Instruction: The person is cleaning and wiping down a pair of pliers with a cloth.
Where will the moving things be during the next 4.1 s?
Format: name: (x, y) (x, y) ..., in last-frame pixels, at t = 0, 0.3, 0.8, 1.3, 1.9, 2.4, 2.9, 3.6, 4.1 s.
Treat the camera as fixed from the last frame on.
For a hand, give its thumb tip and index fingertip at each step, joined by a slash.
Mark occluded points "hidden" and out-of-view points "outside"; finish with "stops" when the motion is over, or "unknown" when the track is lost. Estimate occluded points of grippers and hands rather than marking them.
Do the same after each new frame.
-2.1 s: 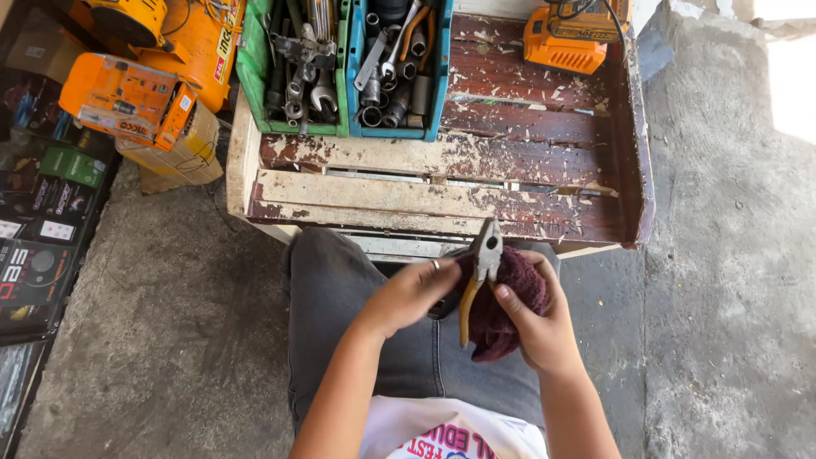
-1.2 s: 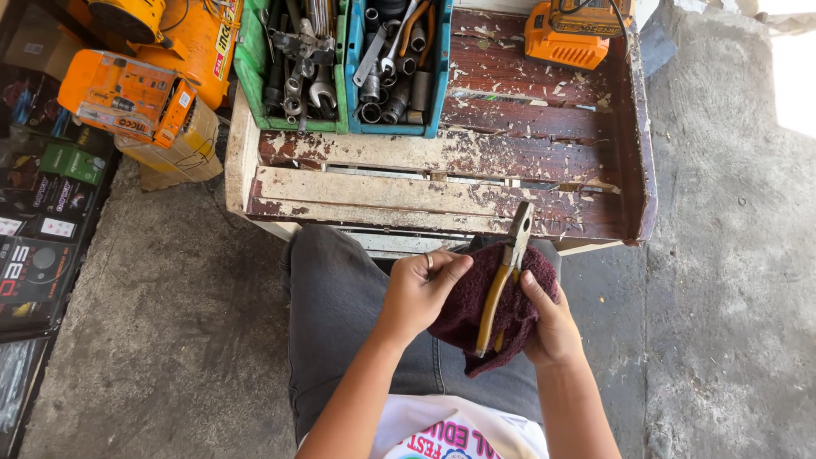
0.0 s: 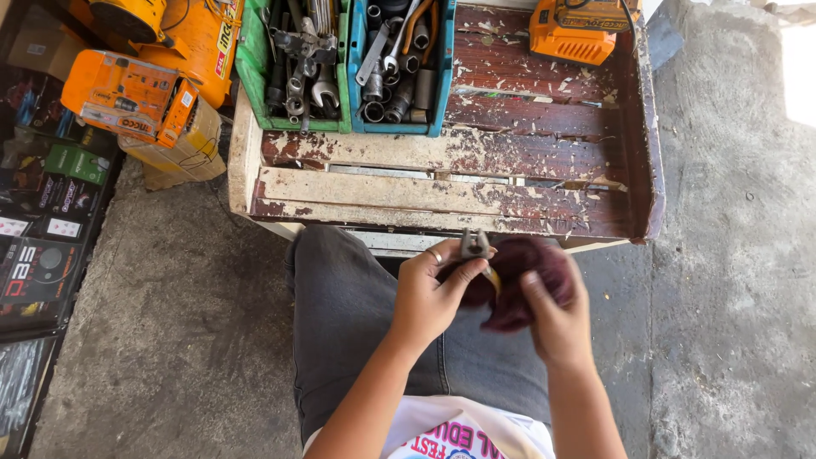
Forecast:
yellow-handled pliers: (479, 259) (488, 284) (482, 285) (500, 281) (526, 276) (537, 254) (542, 273) (474, 253) (476, 292)
maroon cloth: (523, 280) (553, 252) (513, 260) (502, 281) (518, 260) (529, 263) (541, 285) (515, 262) (504, 243)
left hand: (490, 260)/(489, 251) (498, 290)/(494, 288) (508, 284)/(502, 280) (491, 287)/(482, 299) (524, 286)/(526, 265) (553, 318)/(517, 236) (537, 306)/(529, 277) (528, 306)/(485, 227) (486, 283)/(479, 257)
right hand: (525, 273)/(541, 246) (608, 268)/(557, 230) (536, 257)/(537, 252) (501, 273)/(511, 249) (531, 294)/(537, 247) (526, 265)/(528, 248) (583, 254)/(550, 265) (579, 266)/(530, 270) (518, 273)/(537, 239)

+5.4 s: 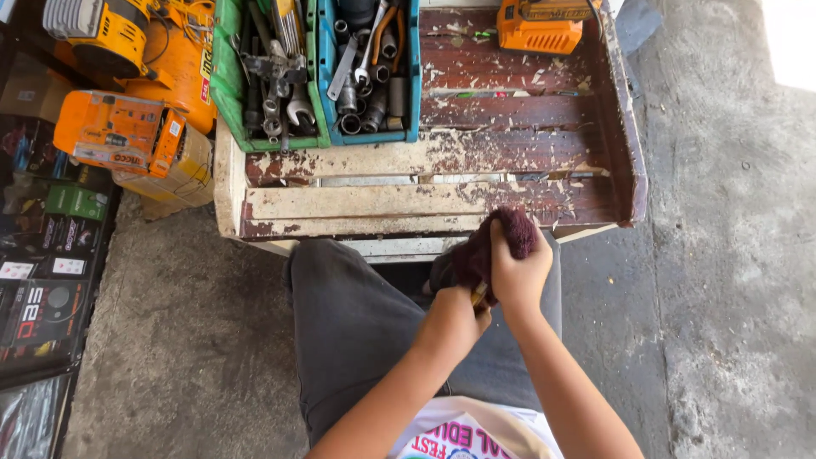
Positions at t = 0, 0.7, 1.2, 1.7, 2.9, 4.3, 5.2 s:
yellow-handled pliers: (481, 291) (467, 300) (477, 304) (458, 292) (457, 296) (499, 304) (503, 289)
maroon cloth: (495, 251) (507, 263) (495, 267) (482, 242) (484, 243) (508, 277) (518, 283)
left hand: (486, 312)/(484, 299) (499, 337)/(479, 336) (510, 332)/(485, 357) (490, 313)/(477, 343) (488, 316)/(477, 331) (525, 335)/(525, 326) (512, 302)/(507, 336)
right hand: (497, 227)/(500, 238) (535, 274)/(507, 241) (517, 258)/(510, 246) (492, 216)/(499, 220) (498, 232)/(486, 241) (518, 273)/(517, 273) (511, 276)/(518, 307)

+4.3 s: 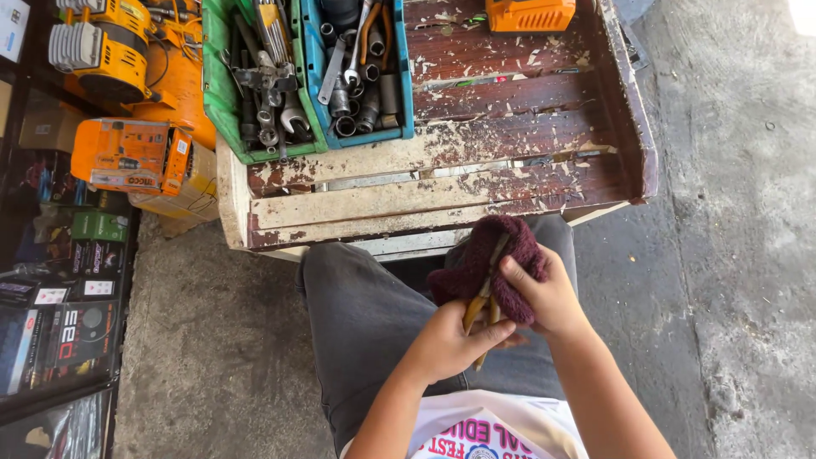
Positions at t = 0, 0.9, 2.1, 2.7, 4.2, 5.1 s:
yellow-handled pliers: (485, 296) (485, 280) (495, 265) (486, 267) (437, 244) (510, 236)
maroon cloth: (495, 266) (502, 273) (517, 310) (501, 302) (571, 267) (507, 278)
left hand: (511, 324)/(514, 315) (493, 293)/(493, 327) (475, 293)/(458, 313) (470, 293)/(464, 319) (433, 277)/(433, 303) (452, 309)/(453, 292)
right hand: (503, 262)/(505, 262) (494, 266)/(505, 296) (537, 267)/(528, 241) (500, 290)/(492, 275) (613, 260)/(588, 240) (511, 253)/(501, 236)

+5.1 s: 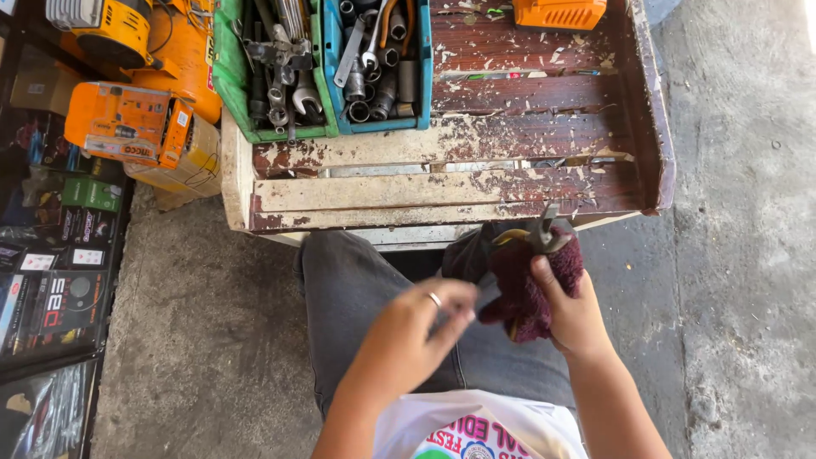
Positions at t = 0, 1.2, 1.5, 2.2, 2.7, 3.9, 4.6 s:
yellow-handled pliers: (535, 242) (476, 297) (455, 288) (467, 300) (443, 248) (443, 262) (451, 281)
maroon cloth: (529, 286) (507, 317) (494, 275) (505, 346) (481, 271) (492, 312) (487, 322)
left hand: (478, 319)/(477, 300) (504, 314)/(483, 290) (478, 290)/(456, 280) (491, 317)/(474, 293) (434, 241)/(418, 232) (438, 247)/(423, 222) (468, 293)/(460, 267)
right hand: (537, 261)/(524, 241) (490, 320)/(498, 317) (481, 307)/(489, 292) (495, 320)/(475, 314) (469, 282)/(477, 282) (475, 309)/(484, 304) (455, 314)/(462, 306)

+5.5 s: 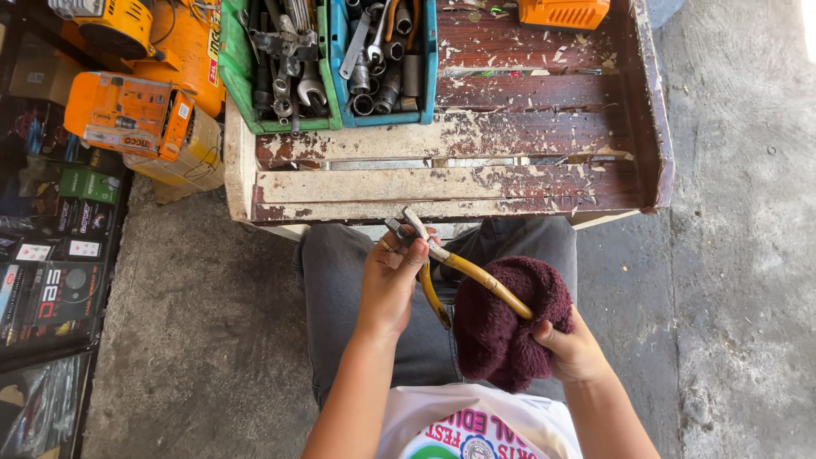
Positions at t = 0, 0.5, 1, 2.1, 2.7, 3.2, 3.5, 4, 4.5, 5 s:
yellow-handled pliers: (446, 268) (443, 266) (435, 268) (480, 280) (472, 286) (490, 291) (485, 286) (473, 288) stops
maroon cloth: (510, 323) (512, 311) (562, 287) (509, 327) (509, 334) (567, 319) (532, 320) (510, 326) (522, 326) (514, 329)
left hand: (422, 244)/(423, 235) (412, 247)/(415, 241) (425, 261)/(419, 253) (476, 293)/(466, 238) (475, 279)/(442, 217) (480, 291)/(456, 239) (472, 283)/(439, 239) (462, 279)/(433, 239) (469, 288)/(435, 247) (458, 289)/(445, 248)
right hand: (540, 323)/(522, 287) (548, 301)/(526, 279) (579, 314)/(561, 285) (513, 313)/(499, 297) (514, 318)/(496, 298) (551, 314)/(554, 324) (527, 313)/(520, 305) (506, 318)/(500, 303) (517, 323)/(511, 312) (509, 327)/(505, 306)

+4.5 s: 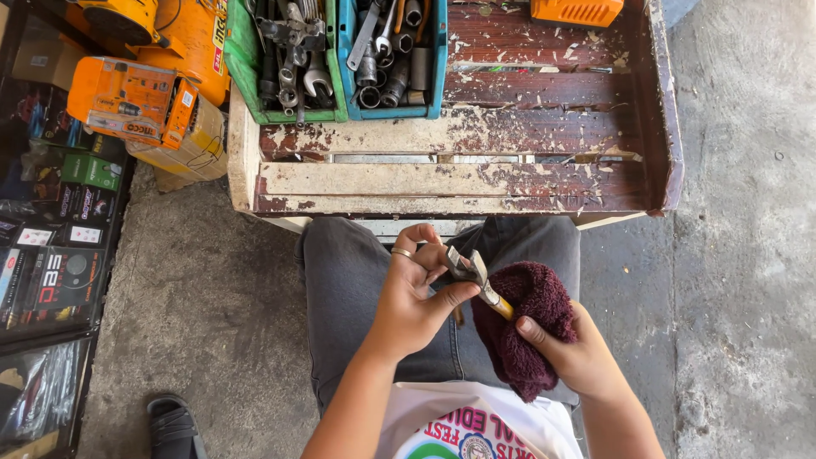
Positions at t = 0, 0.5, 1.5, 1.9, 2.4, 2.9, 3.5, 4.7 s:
yellow-handled pliers: (485, 289) (479, 291) (480, 282) (483, 261) (473, 244) (476, 239) (467, 257) (467, 255)
maroon cloth: (525, 326) (517, 329) (520, 300) (510, 296) (498, 272) (501, 269) (543, 280) (504, 283)
left hand: (475, 287)/(441, 245) (463, 288)/(450, 245) (497, 282)/(467, 256) (487, 268)/(452, 255) (473, 248)/(443, 240) (472, 242)/(445, 238) (453, 245)/(438, 228) (483, 260)/(446, 256)
right hand: (520, 323)/(515, 312) (512, 327)/(509, 305) (517, 334)/(517, 325) (499, 315)/(503, 311) (480, 290)/(488, 284) (482, 290)/(480, 271) (540, 300)/(536, 261) (494, 300)/(491, 288)

